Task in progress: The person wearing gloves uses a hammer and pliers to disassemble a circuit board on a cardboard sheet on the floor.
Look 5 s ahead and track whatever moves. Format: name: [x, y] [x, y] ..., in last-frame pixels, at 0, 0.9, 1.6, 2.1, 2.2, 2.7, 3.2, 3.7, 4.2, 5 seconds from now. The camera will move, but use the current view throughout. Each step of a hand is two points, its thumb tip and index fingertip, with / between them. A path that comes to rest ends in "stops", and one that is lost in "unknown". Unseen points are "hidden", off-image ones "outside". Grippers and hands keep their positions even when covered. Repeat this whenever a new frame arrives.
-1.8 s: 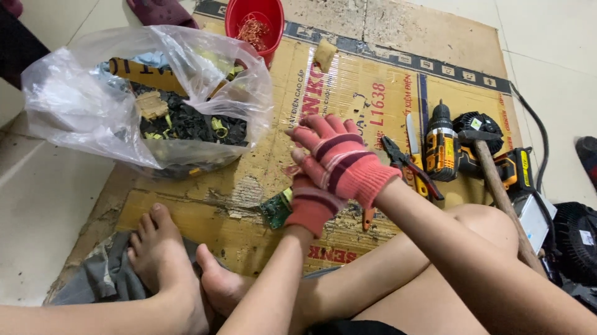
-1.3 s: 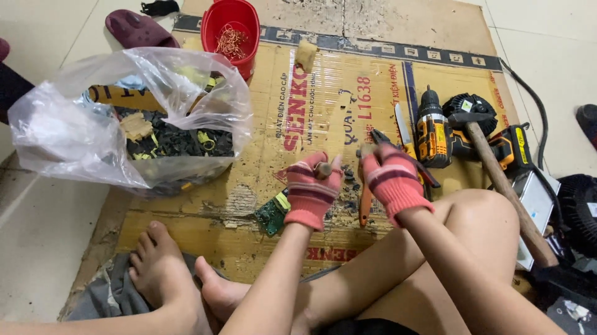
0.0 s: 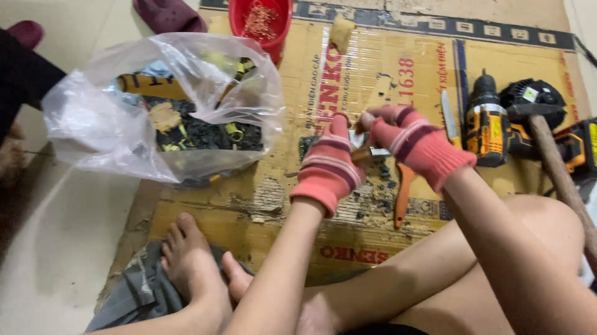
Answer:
green circuit board with metal heat sink: [353, 141] [340, 149] [335, 156] [335, 160] [334, 161] [338, 160] [336, 159] stops
wooden-handled screwdriver: [364, 152] [379, 179] [360, 166] [355, 167] [352, 166] [350, 172] [348, 172] [347, 170] [340, 174] [336, 169]
left hand: [358, 146]/[354, 128] [340, 164]/[328, 129] [335, 169]/[322, 161] [332, 171]/[320, 161] stops
right hand: [363, 132]/[355, 128] [386, 193]/[380, 178] [371, 176]/[357, 165] [358, 173]/[350, 165] [360, 175]/[350, 170] [359, 184]/[356, 181] [356, 178]/[354, 178] [354, 177]/[347, 172] [346, 185]/[350, 189] [344, 184]/[348, 180]

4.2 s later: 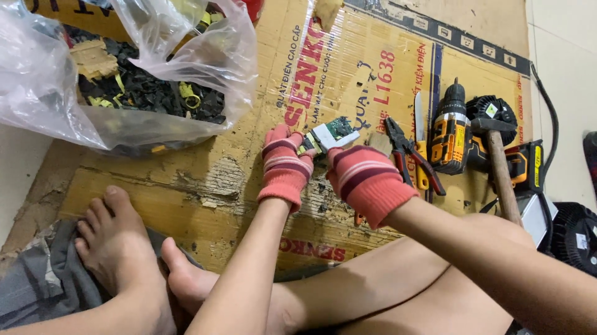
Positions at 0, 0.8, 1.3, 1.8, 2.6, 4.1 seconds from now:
green circuit board with metal heat sink: [319, 139] [315, 136] [320, 132] [322, 132] [317, 138] [316, 171]
wooden-handled screwdriver: [328, 156] [324, 150] [334, 163] [363, 155] hidden [345, 93]
hammer with long wooden handle: [504, 184] [504, 184] [504, 184] [504, 184] [504, 184] [525, 191]
left hand: [314, 154]/[301, 144] [313, 150]/[299, 143] [316, 148]/[302, 136] [317, 146]/[304, 133] [316, 146]/[304, 134] [368, 89]/[357, 99]
right hand: [334, 169]/[337, 173] [332, 168]/[334, 164] [340, 161]/[337, 167] [364, 163]/[360, 154] [354, 140]/[350, 140] [502, 167]/[496, 166]

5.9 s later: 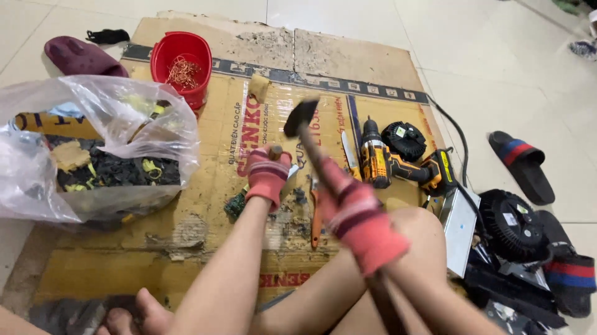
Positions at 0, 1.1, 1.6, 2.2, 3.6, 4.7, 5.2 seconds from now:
green circuit board with metal heat sink: [244, 199] [244, 199] [244, 199] [244, 199] [247, 186] [262, 188] [274, 183]
wooden-handled screwdriver: [275, 152] [269, 155] [268, 156] [269, 158] [273, 196] [283, 213] [287, 211]
hammer with long wooden handle: [336, 191] [361, 183] [338, 163] [346, 140] [404, 142] stops
left hand: [279, 149]/[278, 145] [275, 149]/[272, 149] [283, 153]/[279, 153] [278, 159]/[276, 158] [273, 205]/[241, 172] [274, 208]/[262, 173] [279, 206]/[272, 177]
right hand: [313, 182]/[307, 169] [340, 166]/[337, 142] [326, 156]/[339, 106] [329, 164]/[324, 128] [268, 205]/[278, 203] [279, 226]/[287, 218] [283, 222]/[290, 213]

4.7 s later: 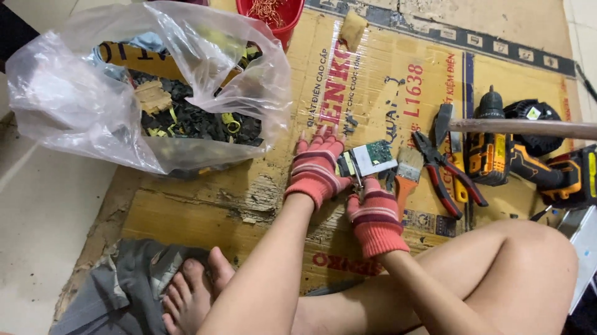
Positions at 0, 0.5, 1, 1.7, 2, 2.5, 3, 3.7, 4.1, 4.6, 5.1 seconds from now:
green circuit board with metal heat sink: [354, 162] [367, 159] [366, 156] [341, 165] [351, 156] [347, 170] [349, 159] [348, 163] [350, 157] [344, 159] [349, 153]
wooden-handled screwdriver: [359, 185] [363, 183] [368, 169] [366, 146] [388, 154] [382, 148] [375, 140] [394, 177] [380, 153] [368, 157] [360, 150]
left hand: [353, 181]/[343, 139] [359, 179]/[353, 144] [361, 181]/[349, 140] [355, 181]/[340, 150] [347, 154]/[344, 138] [343, 158]/[341, 145] [342, 147]/[341, 133] [333, 133]/[334, 128] [325, 146]/[318, 149] [336, 153]/[330, 147] [358, 164]/[334, 133]
right hand: [354, 198]/[362, 191] [357, 195]/[366, 186] [382, 195]/[381, 178] [376, 147]/[382, 147] [387, 143]/[408, 159] [365, 169]/[370, 162] [387, 137]/[381, 133] [398, 185]/[392, 179] [386, 153]/[383, 144] [391, 165]/[380, 149] [353, 145]/[366, 132]

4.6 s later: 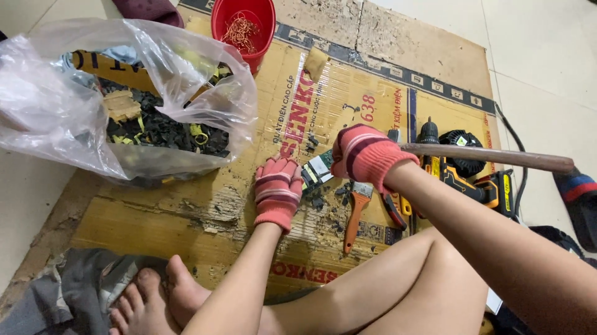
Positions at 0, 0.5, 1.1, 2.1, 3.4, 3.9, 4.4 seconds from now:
green circuit board with metal heat sink: [311, 173] [320, 168] [324, 174] [351, 172] stops
wooden-handled screwdriver: [332, 171] [325, 165] [336, 158] [326, 138] [316, 126] [316, 131] [318, 132]
hammer with long wooden handle: [480, 154] [480, 154] [480, 154] [480, 154] [428, 133] [450, 112] [407, 168]
left hand: [303, 168]/[298, 162] [323, 179]/[302, 149] [313, 189]/[299, 164] [339, 135]/[334, 136] [331, 133]/[321, 135] [331, 132]/[326, 137] [331, 133]/[327, 142]
right hand: [353, 178]/[343, 164] [319, 160]/[331, 149] [342, 156]/[341, 147] [335, 111]/[335, 102] [408, 104]/[408, 144] [426, 128]/[421, 107] [388, 145]/[376, 162]

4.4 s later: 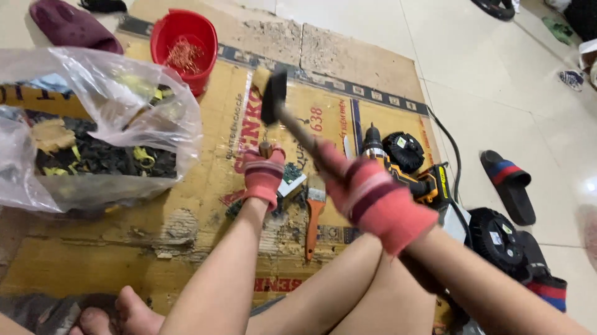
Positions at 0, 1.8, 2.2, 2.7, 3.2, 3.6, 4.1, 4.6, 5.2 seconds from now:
green circuit board with metal heat sink: [284, 185] [284, 185] [292, 206] [259, 210] [248, 200] [252, 198] [257, 199] [261, 198] [275, 184]
wooden-handled screwdriver: [265, 149] [268, 162] [271, 171] [275, 182] [280, 194] [294, 194] [303, 198] [308, 197] [316, 203]
hammer with long wooden handle: [340, 177] [402, 176] [376, 181] stops
left hand: [278, 149]/[276, 158] [281, 181]/[272, 165] [267, 191]/[254, 173] [251, 201]/[229, 185] [247, 200]/[227, 183] [252, 202]/[230, 183] [259, 204]/[241, 182] [257, 202]/[243, 183] [260, 197]/[249, 184]
right hand: [323, 157]/[314, 173] [400, 184]/[393, 173] [268, 161]/[275, 161] [257, 171]/[262, 169] [282, 183]/[290, 181] [296, 188]/[310, 192] [302, 193]/[318, 200] [313, 192]/[324, 196] [317, 200]/[325, 202]

